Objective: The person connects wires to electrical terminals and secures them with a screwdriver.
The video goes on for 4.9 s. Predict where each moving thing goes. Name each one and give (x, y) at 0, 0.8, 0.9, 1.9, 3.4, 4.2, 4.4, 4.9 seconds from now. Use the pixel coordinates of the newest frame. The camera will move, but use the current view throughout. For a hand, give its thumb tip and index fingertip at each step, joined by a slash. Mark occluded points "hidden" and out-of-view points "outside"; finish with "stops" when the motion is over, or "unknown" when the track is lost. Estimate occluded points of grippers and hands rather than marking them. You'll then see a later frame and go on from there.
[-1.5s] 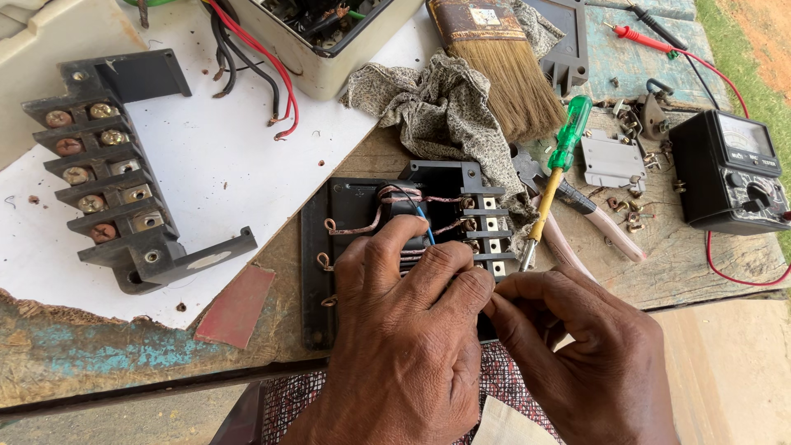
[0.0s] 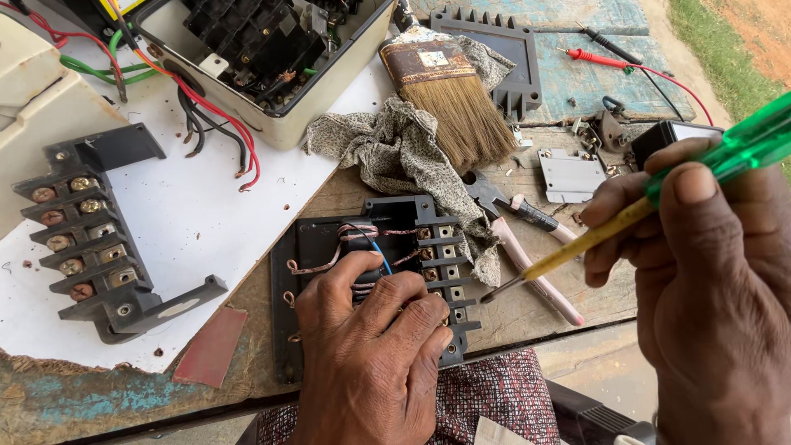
black electrical unit with coils and wires: (373, 284) (372, 289) (374, 287) (372, 286) (392, 301) (392, 309) stops
green-handled screwdriver with yellow shaft: (655, 198) (579, 314) (571, 320) (562, 284) (573, 293) (568, 319) (557, 307) (573, 328)
left hand: (443, 340)/(444, 309) (443, 343)/(438, 311) (443, 344)/(438, 310) (440, 345)/(437, 303) (475, 314)/(474, 283) (486, 328)/(476, 293) (492, 335)/(477, 294) (493, 328)/(491, 276)
right hand: (694, 180)/(652, 170) (518, 324)/(522, 279) (508, 330)/(495, 294) (483, 321)/(476, 282) (498, 330)/(488, 283) (483, 334)/(478, 299) (471, 325)/(498, 290) (489, 341)/(482, 304)

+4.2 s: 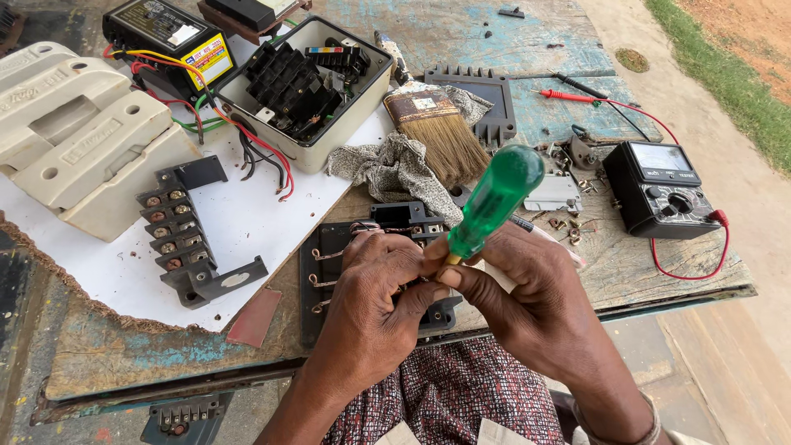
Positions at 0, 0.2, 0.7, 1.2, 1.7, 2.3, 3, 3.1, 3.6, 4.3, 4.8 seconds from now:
green-handled screwdriver with yellow shaft: (463, 245) (461, 240) (464, 246) (468, 239) (453, 243) (501, 242) (471, 294) (467, 270) (469, 276) (452, 258) (481, 187)
left hand: (446, 286)/(441, 262) (451, 291)/(441, 264) (451, 285)/(451, 249) (460, 290)/(451, 264) (456, 278)/(459, 252) (465, 282)/(464, 279) (441, 339)/(421, 274) (442, 342)/(421, 279) (443, 340)/(426, 283) (462, 336)/(427, 274) (461, 335)/(431, 271)
right hand: (435, 281)/(433, 259) (429, 277)/(449, 253) (437, 283)/(436, 262) (432, 267)/(453, 243) (437, 280)/(442, 252) (581, 129)/(523, 220) (490, 164)/(494, 233) (498, 103)/(484, 201) (501, 102)/(512, 194) (492, 115)/(498, 201) (529, 202)/(514, 251)

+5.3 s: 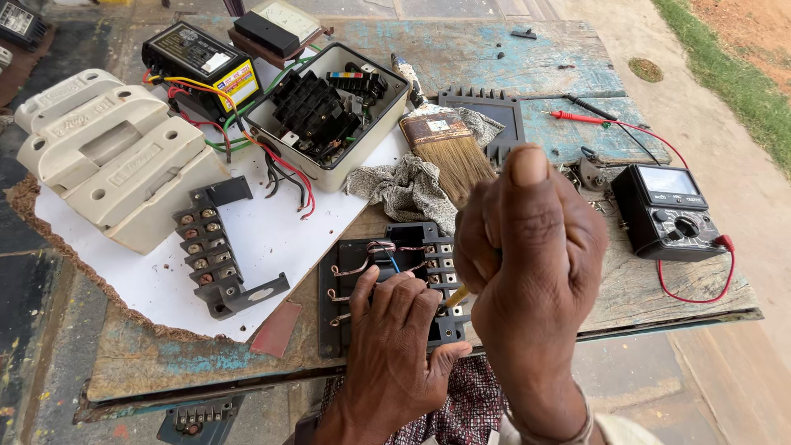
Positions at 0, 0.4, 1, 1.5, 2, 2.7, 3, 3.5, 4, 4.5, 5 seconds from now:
green-handled screwdriver with yellow shaft: (460, 294) (452, 292) (475, 293) (472, 281) (478, 271) (454, 283) (451, 291) (424, 278) (440, 289) (498, 256) (469, 283)
left hand: (470, 349)/(435, 300) (471, 350)/(435, 300) (471, 357)/(433, 289) (464, 354)/(425, 295) (460, 353)/(422, 294) (464, 350)/(416, 293) (464, 354)/(419, 293) (464, 352)/(415, 294) stops
right hand: (542, 177)/(520, 253) (512, 205)/(525, 269) (502, 155)/(502, 226) (531, 162)/(536, 238) (515, 136)/(521, 209) (530, 173)/(523, 251) (482, 174)/(487, 247) (471, 179)/(504, 251) (501, 184)/(495, 263) (501, 298)/(548, 309) (491, 213)/(512, 289)

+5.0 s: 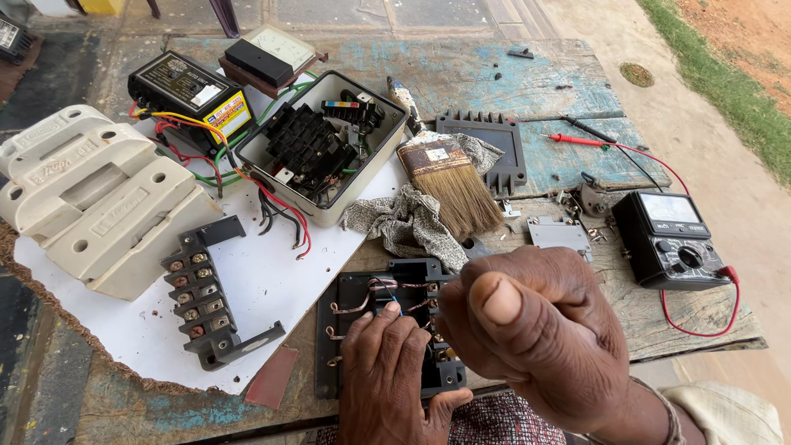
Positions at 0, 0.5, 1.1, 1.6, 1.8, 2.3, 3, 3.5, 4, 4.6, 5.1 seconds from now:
black electrical unit with coils and wires: (389, 329) (391, 324) (388, 322) (391, 324) (391, 322) (391, 322) (394, 322) (393, 321) (394, 327) (420, 351) (421, 336)
green-handled screwdriver with yellow shaft: (485, 364) (460, 376) (541, 381) (486, 381) (487, 378) (488, 370) (486, 363) (507, 345) (502, 408) (532, 404) (509, 331)
left hand: (471, 390)/(420, 335) (474, 394)/(423, 334) (441, 363)/(432, 336) (422, 345)/(423, 341) (415, 337)/(417, 341) (414, 333)/(420, 321) (420, 356)/(422, 340) (407, 353)/(411, 302) (402, 288)/(389, 252) (394, 314)/(375, 286) (381, 357)/(353, 324)
right hand: (506, 288)/(527, 357) (477, 253)/(472, 320) (487, 364)/(472, 338) (442, 374)/(440, 337) (441, 372)/(440, 341) (443, 361)/(439, 337) (441, 353)/(435, 327) (468, 335)/(460, 297) (432, 419)/(466, 327) (499, 378)/(512, 333) (475, 321)/(487, 278)

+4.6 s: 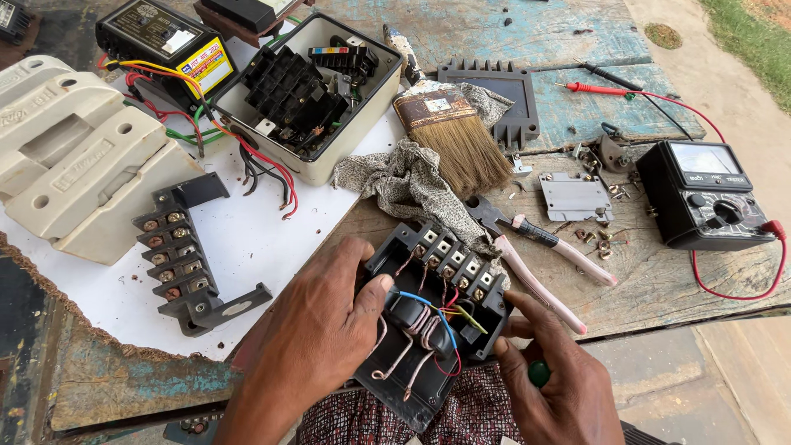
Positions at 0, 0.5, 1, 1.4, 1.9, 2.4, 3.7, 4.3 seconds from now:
black electrical unit with coils and wires: (423, 321) (424, 307) (441, 306) stops
green-handled screwdriver with yellow shaft: (538, 372) (513, 296) (562, 305) (506, 219) (502, 223) (502, 223) (534, 219) (666, 219)
dark grey terminal strip with screws: (180, 253) (180, 253) (180, 253) (186, 263) (203, 256) (375, 252) (469, 280) (474, 274)
left hand: (385, 277)/(367, 250) (374, 324)/(346, 291) (315, 331)/(293, 294) (269, 325)/(192, 265) (275, 327)/(208, 271) (402, 345)/(384, 302) (471, 294)/(448, 223) (467, 242)/(470, 214)
right hand: (503, 346)/(517, 300) (476, 286)/(490, 241) (544, 209)/(563, 181) (500, 158)/(510, 138) (460, 250)/(472, 212) (392, 282)/(377, 255) (549, 206)/(566, 203) (716, 194)/(701, 195)

